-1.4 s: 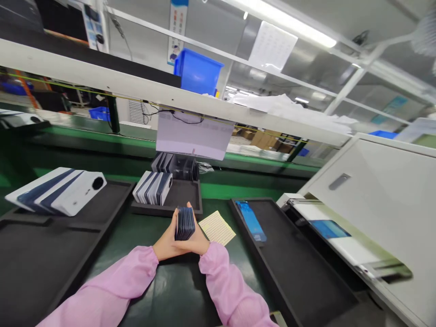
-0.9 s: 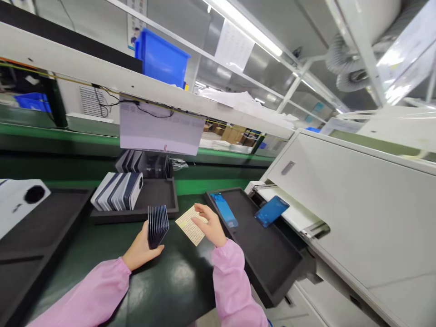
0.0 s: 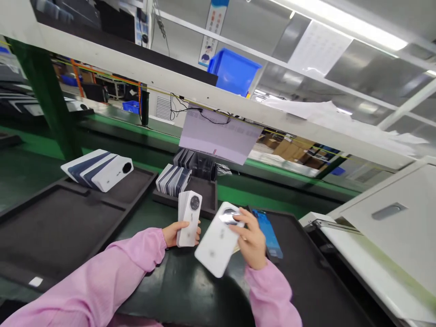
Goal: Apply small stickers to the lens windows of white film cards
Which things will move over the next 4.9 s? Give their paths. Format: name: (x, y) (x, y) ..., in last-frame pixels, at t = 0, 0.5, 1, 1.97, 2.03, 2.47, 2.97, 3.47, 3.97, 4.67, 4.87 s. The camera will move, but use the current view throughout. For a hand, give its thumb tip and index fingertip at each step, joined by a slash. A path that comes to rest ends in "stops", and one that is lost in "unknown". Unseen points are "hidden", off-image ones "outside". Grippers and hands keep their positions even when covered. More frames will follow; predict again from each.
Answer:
stack of white film cards: (189, 219) (179, 226) (182, 220) (190, 232) (191, 232) (192, 233) (180, 243) (186, 228) (189, 230) (186, 235) (187, 236)
left hand: (190, 224)/(200, 224) (183, 236)/(191, 231) (182, 247)/(187, 219) (184, 256)/(193, 261) (184, 257)/(194, 261) (184, 257)/(195, 257) (169, 260)/(193, 248) (180, 233)/(190, 228) (179, 235)/(189, 222) (178, 243)/(189, 235) (178, 247)/(190, 238)
right hand: (238, 228)/(234, 227) (193, 223)/(192, 208) (174, 231)/(191, 193) (195, 247)/(195, 203) (196, 247)/(195, 204) (248, 231)/(248, 219) unknown

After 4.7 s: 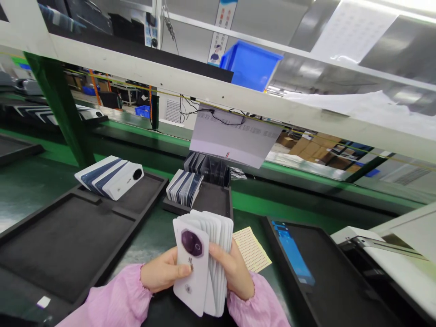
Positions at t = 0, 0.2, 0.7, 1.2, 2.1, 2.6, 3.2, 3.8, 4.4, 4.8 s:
stack of white film cards: (202, 261) (203, 260) (206, 253) (206, 255) (203, 253) (205, 239) (202, 248) (206, 255) (192, 251) (185, 247)
left hand: (192, 269)/(204, 257) (193, 275)/(205, 261) (195, 268)/(201, 242) (192, 272)/(201, 244) (195, 195)/(191, 180) (200, 183)/(193, 170) (189, 191)/(185, 177) (179, 199)/(173, 190) (172, 254)/(180, 222) (173, 259)/(177, 232)
right hand: (209, 243)/(201, 233) (216, 249)/(211, 233) (203, 270)/(207, 253) (287, 251)/(299, 244) (199, 268)/(198, 259) (202, 258)/(203, 242) (198, 265)/(199, 249) (197, 272)/(200, 262) (186, 265)/(187, 256) (177, 262)/(177, 254)

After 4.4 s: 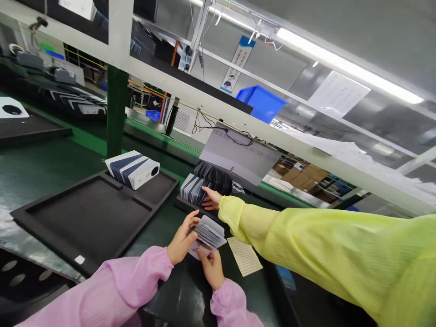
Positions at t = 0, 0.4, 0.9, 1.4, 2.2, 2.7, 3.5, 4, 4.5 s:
stack of white film cards: (207, 237) (201, 233) (202, 230) (200, 238) (208, 243) (203, 232) (202, 234) (189, 222) (184, 219)
left hand: (198, 231)/(200, 212) (197, 236)/(197, 219) (197, 230)/(195, 220) (199, 226)/(201, 226) (199, 227)/(203, 222) (192, 220)/(197, 218) (193, 224)/(198, 221) (181, 216)/(188, 212) (175, 212)/(180, 208)
right hand: (198, 249)/(197, 245) (191, 246)/(189, 240) (192, 245)/(190, 240) (198, 247)/(198, 238) (218, 256)/(214, 241) (222, 251)/(208, 236) (223, 264)/(206, 239) (215, 191)/(215, 192) (206, 189)/(206, 190)

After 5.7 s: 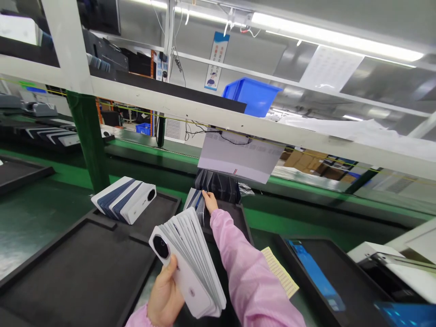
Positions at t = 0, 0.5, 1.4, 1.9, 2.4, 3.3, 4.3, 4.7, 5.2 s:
stack of white film cards: (191, 263) (191, 258) (191, 256) (186, 257) (187, 257) (183, 240) (210, 262) (226, 275) (233, 288)
stack of white and navy film cards: (196, 203) (195, 203) (196, 204) (197, 205) (198, 205) (207, 206) stops
left hand: (180, 255)/(179, 242) (182, 256)/(179, 242) (181, 255)/(179, 241) (174, 253)/(179, 239) (177, 251)/(182, 241) (175, 242)/(179, 227) unknown

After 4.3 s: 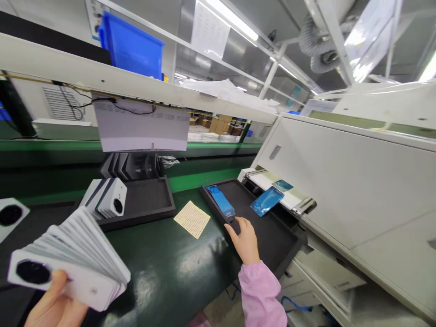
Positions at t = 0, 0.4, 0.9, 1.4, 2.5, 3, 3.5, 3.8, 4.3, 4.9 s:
stack of white film cards: (98, 271) (114, 274) (130, 278) (129, 277) (132, 278) (142, 279) (142, 258) (135, 268) (137, 282) (141, 280)
right hand: (226, 225)/(232, 220) (130, 279)/(130, 245) (142, 277)/(139, 253) (148, 280)/(137, 259) (159, 248)/(151, 248) (158, 254)/(151, 247) unknown

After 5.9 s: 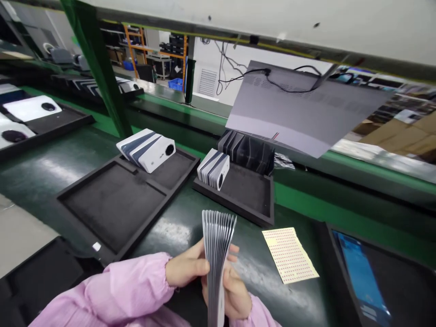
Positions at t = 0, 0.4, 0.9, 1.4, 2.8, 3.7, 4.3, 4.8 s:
stack of white film cards: (217, 261) (212, 259) (215, 257) (219, 248) (218, 256) (216, 257) (215, 257) (219, 260)
left hand: (209, 267)/(233, 248) (216, 261)/(230, 248) (219, 270)/(225, 242) (218, 251)/(219, 228) (217, 247)/(219, 232) (220, 243)/(219, 228) (220, 244)/(218, 223) (216, 263)/(221, 235)
right hand: (225, 271)/(208, 270) (221, 264)/(204, 259) (218, 265)/(205, 257) (217, 266)/(217, 254) (219, 269)/(217, 256) (219, 265)/(215, 248) (220, 266)/(215, 250) (215, 284)/(217, 260)

